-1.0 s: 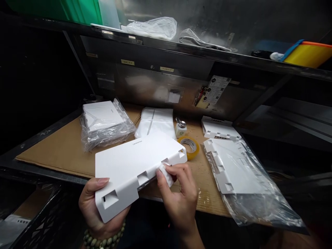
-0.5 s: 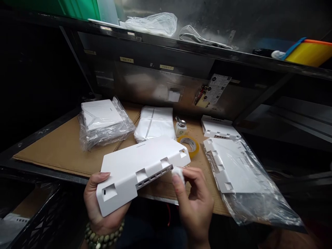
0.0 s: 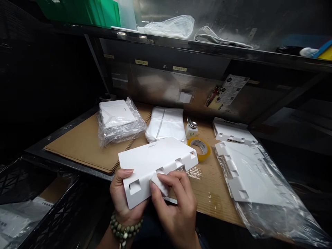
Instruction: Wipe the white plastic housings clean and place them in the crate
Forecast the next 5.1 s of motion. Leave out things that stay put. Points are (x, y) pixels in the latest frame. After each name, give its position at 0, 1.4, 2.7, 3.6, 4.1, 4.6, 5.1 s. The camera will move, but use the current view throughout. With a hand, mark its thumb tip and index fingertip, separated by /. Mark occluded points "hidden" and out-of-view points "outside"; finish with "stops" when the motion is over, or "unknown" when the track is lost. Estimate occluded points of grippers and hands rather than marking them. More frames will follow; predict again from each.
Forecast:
white plastic housing: (155, 165) hidden (166, 171) (179, 186) (152, 159) (148, 156) (140, 157)
small white wiping pad: (159, 183) (147, 188) (235, 177) (254, 203) (208, 139) (193, 139) (197, 123)
right hand: (160, 183)/(162, 178) (150, 191)/(149, 184) (236, 177)/(233, 172) (263, 205)/(250, 190) (206, 137)/(205, 136) (191, 138)/(193, 134) (197, 122)/(196, 123)

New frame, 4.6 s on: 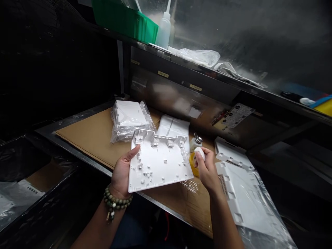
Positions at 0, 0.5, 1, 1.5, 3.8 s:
white plastic housing: (160, 162) (156, 161) (155, 161) (156, 154) (159, 182)
small white wiping pad: (200, 154) (203, 139) (200, 139) (175, 169) (208, 164)
left hand: (141, 148)/(156, 139) (139, 149)/(158, 137) (138, 149)/(155, 138) (140, 142)/(155, 132) (136, 157)/(145, 145)
right hand: (199, 153)/(200, 148) (203, 138)/(201, 138) (202, 138)/(199, 139) (171, 165)/(172, 163) (218, 165)/(216, 162)

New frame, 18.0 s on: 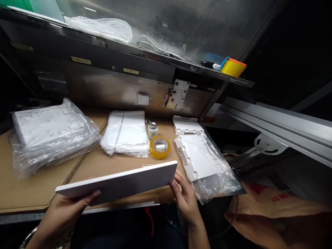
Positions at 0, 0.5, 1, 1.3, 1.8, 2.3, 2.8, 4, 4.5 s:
white plastic housing: (120, 183) (127, 183) (101, 180) (105, 170) (112, 172) (115, 171) (115, 176) (118, 163) (116, 165)
small white wiping pad: (160, 147) (160, 147) (158, 141) (157, 137) (132, 178) (135, 174) (162, 144) (148, 168) hidden
left hand: (97, 191)/(91, 185) (102, 198)/(109, 192) (87, 195)/(88, 185) (93, 192)/(95, 182) (101, 195)/(107, 185) (105, 193)/(112, 183) (104, 194)/(108, 185) (45, 190)/(84, 150) (93, 158)/(115, 147)
right hand: (172, 184)/(167, 173) (171, 178)/(167, 170) (153, 139)/(156, 140) (155, 142)/(155, 137) (128, 173)/(124, 167) (132, 171)/(128, 164) (161, 144)/(160, 141) (144, 175)/(144, 164) (101, 211)/(97, 200)

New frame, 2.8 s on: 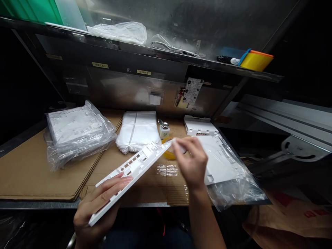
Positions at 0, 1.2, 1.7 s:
white plastic housing: (132, 174) (136, 162) (133, 164)
small white wiping pad: (177, 145) (164, 169) hidden
left hand: (122, 191)/(126, 184) (75, 184)/(105, 148) (113, 156)/(132, 147)
right hand: (177, 145)/(176, 142) (161, 176)/(161, 165) (121, 209)/(118, 197)

